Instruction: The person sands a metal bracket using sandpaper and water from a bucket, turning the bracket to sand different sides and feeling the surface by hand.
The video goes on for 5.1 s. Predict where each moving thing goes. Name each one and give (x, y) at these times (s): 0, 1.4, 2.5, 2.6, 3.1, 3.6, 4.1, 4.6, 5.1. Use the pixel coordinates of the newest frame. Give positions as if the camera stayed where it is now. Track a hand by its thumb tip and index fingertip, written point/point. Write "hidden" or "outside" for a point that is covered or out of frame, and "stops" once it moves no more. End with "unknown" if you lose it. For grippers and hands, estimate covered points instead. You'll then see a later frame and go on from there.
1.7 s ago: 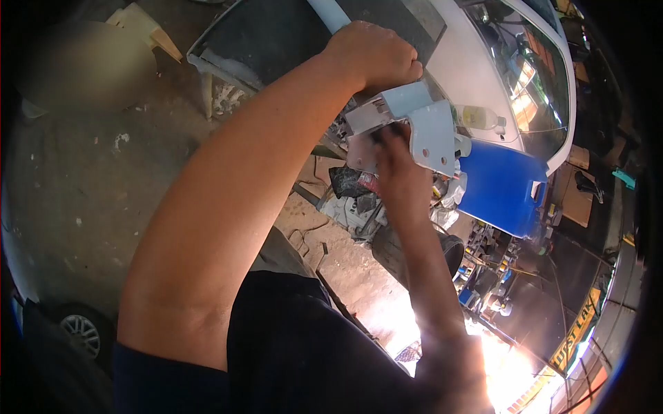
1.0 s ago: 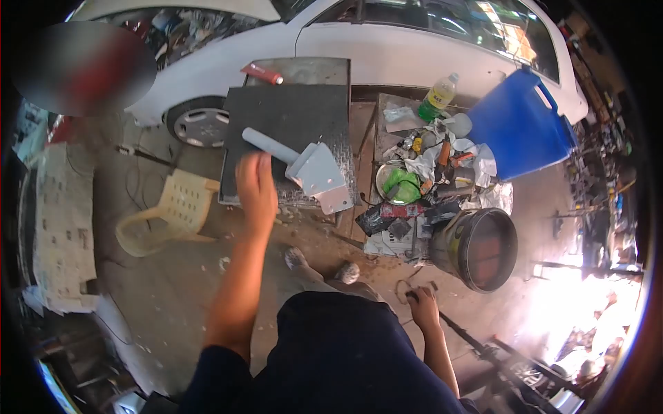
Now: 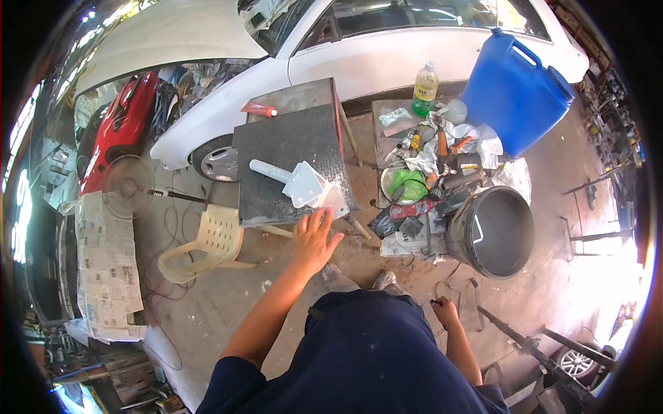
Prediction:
light gray metal bracket with tube handle: (298, 183) (298, 183) (298, 183) (298, 183) (298, 183) (304, 184) (321, 184) stops
black sandpaper with yellow backing pad: (436, 302) (491, 231) (383, 228) (370, 227) (352, 238) (342, 225) (340, 219) stops
left hand: (342, 235)/(330, 210) (475, 262)/(478, 255) (370, 236)/(369, 228) (359, 234)/(362, 229) (342, 245)/(346, 238) (295, 154)/(299, 152) (304, 157)/(308, 165) stops
right hand: (433, 304)/(435, 301) (502, 221)/(500, 217) (385, 240)/(379, 219) (366, 241)/(358, 226) (348, 234)/(343, 225) (329, 221)/(348, 232) (331, 216)/(350, 226) (336, 202)/(358, 211) (330, 215)/(353, 218)

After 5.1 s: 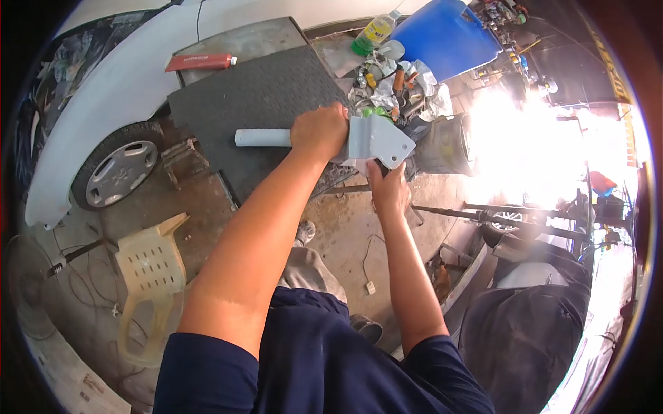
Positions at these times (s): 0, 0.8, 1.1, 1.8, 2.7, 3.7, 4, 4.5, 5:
black sandpaper with yellow backing pad: (381, 168) (377, 160) (375, 165) (378, 168) (383, 169) (381, 171) (373, 196) (371, 183) (379, 200)
right hand: (373, 168)/(393, 164) (363, 153)/(390, 154) (362, 164)/(389, 165) (371, 162)/(395, 158) (375, 163)/(394, 163) (368, 173)/(391, 172) (367, 206)/(386, 166) (368, 191)/(375, 154) (380, 210)/(376, 171)

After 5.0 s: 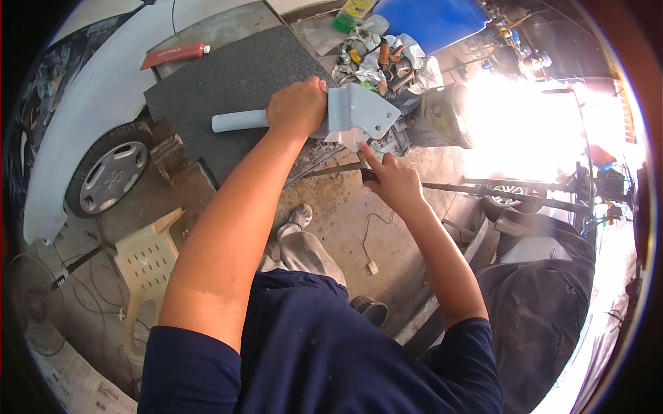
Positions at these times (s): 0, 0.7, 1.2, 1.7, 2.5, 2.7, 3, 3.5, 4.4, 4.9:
black sandpaper with yellow backing pad: (369, 176) (351, 161) (353, 196) (416, 239) (454, 114) (473, 118) (479, 130) (340, 149) (351, 131) (349, 129)
left hand: (322, 83)/(314, 93) (324, 82)/(313, 91) (330, 83)/(314, 91) (309, 125)/(317, 107) (301, 111)/(304, 91) (308, 80)/(305, 74) (322, 86)/(312, 92) (315, 83)/(302, 88) (315, 113)/(316, 99) (311, 112)/(313, 99)
right hand: (370, 186)/(363, 146) (355, 170)/(344, 128) (357, 203)/(355, 169) (416, 242)/(419, 237) (458, 118)/(458, 113) (479, 124)/(477, 114) (476, 139)/(480, 121) (329, 176)/(353, 138) (351, 151)/(347, 128) (352, 136)/(344, 116)

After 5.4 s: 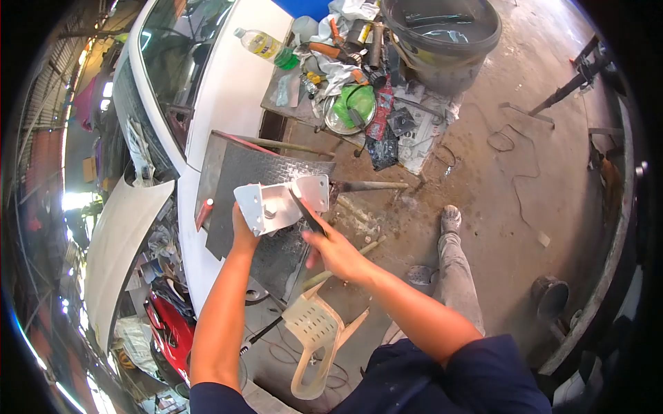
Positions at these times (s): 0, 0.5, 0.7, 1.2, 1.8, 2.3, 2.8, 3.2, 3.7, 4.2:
light gray metal bracket with tube handle: (271, 206) (273, 206) (273, 206) (272, 206) (273, 207) (272, 206) (272, 207) (272, 207) (260, 214) (261, 214)
black sandpaper with yellow backing pad: (308, 213) (297, 199) (313, 221) (291, 191) (292, 207) (308, 216) (301, 207) (334, 247) (331, 231) (336, 230)
left hand: (266, 202)/(265, 191) (263, 201)/(263, 192) (266, 203)/(263, 191) (267, 205)/(262, 191) (265, 202)/(265, 191) (264, 202)/(263, 192) (263, 199)/(263, 191) (262, 195)/(261, 188) (240, 192)/(258, 198) (241, 194)/(255, 193)
right hand: (300, 229)/(299, 200) (297, 224)/(291, 188) (315, 245)/(306, 209) (293, 219)/(292, 180) (294, 229)/(294, 191) (306, 237)/(300, 198) (306, 242)/(302, 199) (361, 259)/(327, 227) (355, 221)/(320, 219) (362, 223)/(317, 219)

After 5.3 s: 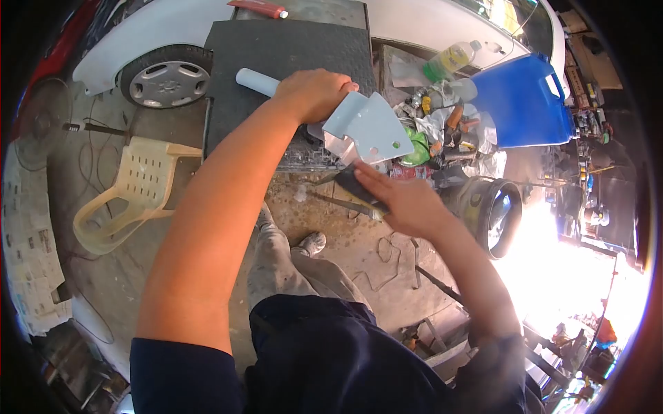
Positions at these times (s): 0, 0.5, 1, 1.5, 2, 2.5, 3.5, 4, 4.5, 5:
black sandpaper with yellow backing pad: (358, 186) (359, 183) (367, 195) (378, 240) (505, 235) (497, 207) (509, 214) (383, 205) (391, 238) (408, 258)
left hand: (352, 85)/(341, 94) (352, 88)/(341, 94) (352, 86)/(341, 96) (336, 74)/(333, 71) (370, 203)/(377, 163) (363, 213)/(366, 173) (406, 249)/(404, 209) (383, 211)/(378, 200) (388, 249)/(377, 227) (400, 257)/(395, 251)
right hand: (387, 207)/(365, 172) (390, 205)/(361, 168) (392, 214)/(365, 178) (392, 262)/(388, 223) (499, 241)/(515, 222) (496, 218)/(500, 208) (505, 224)/(508, 219) (401, 207)/(396, 199) (398, 235)/(392, 232) (412, 254)/(408, 240)

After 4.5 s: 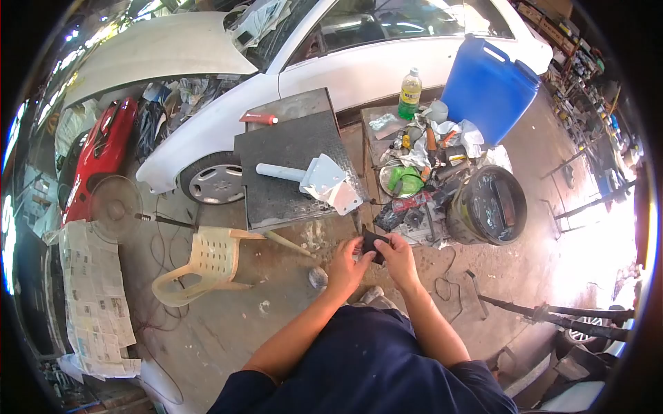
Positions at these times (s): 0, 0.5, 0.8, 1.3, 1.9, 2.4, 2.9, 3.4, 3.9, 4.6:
black sandpaper with yellow backing pad: (374, 245) (387, 255) (370, 232) (346, 207) (346, 214) (347, 214) (347, 212) (345, 209) (348, 207) (346, 213)
left hand: (372, 254)/(362, 241) (381, 256)/(380, 255) (344, 238)/(340, 229) (310, 155)/(310, 157) (310, 155)/(311, 162) stops
right hand: (377, 241)/(376, 242) (381, 248)/(382, 242) (363, 228)/(372, 224) (345, 200)/(358, 196) (344, 200)/(360, 201) (345, 199)/(360, 201) (343, 201)/(356, 207) (341, 199)/(353, 204) (345, 196)/(355, 203) (342, 202)/(355, 207)

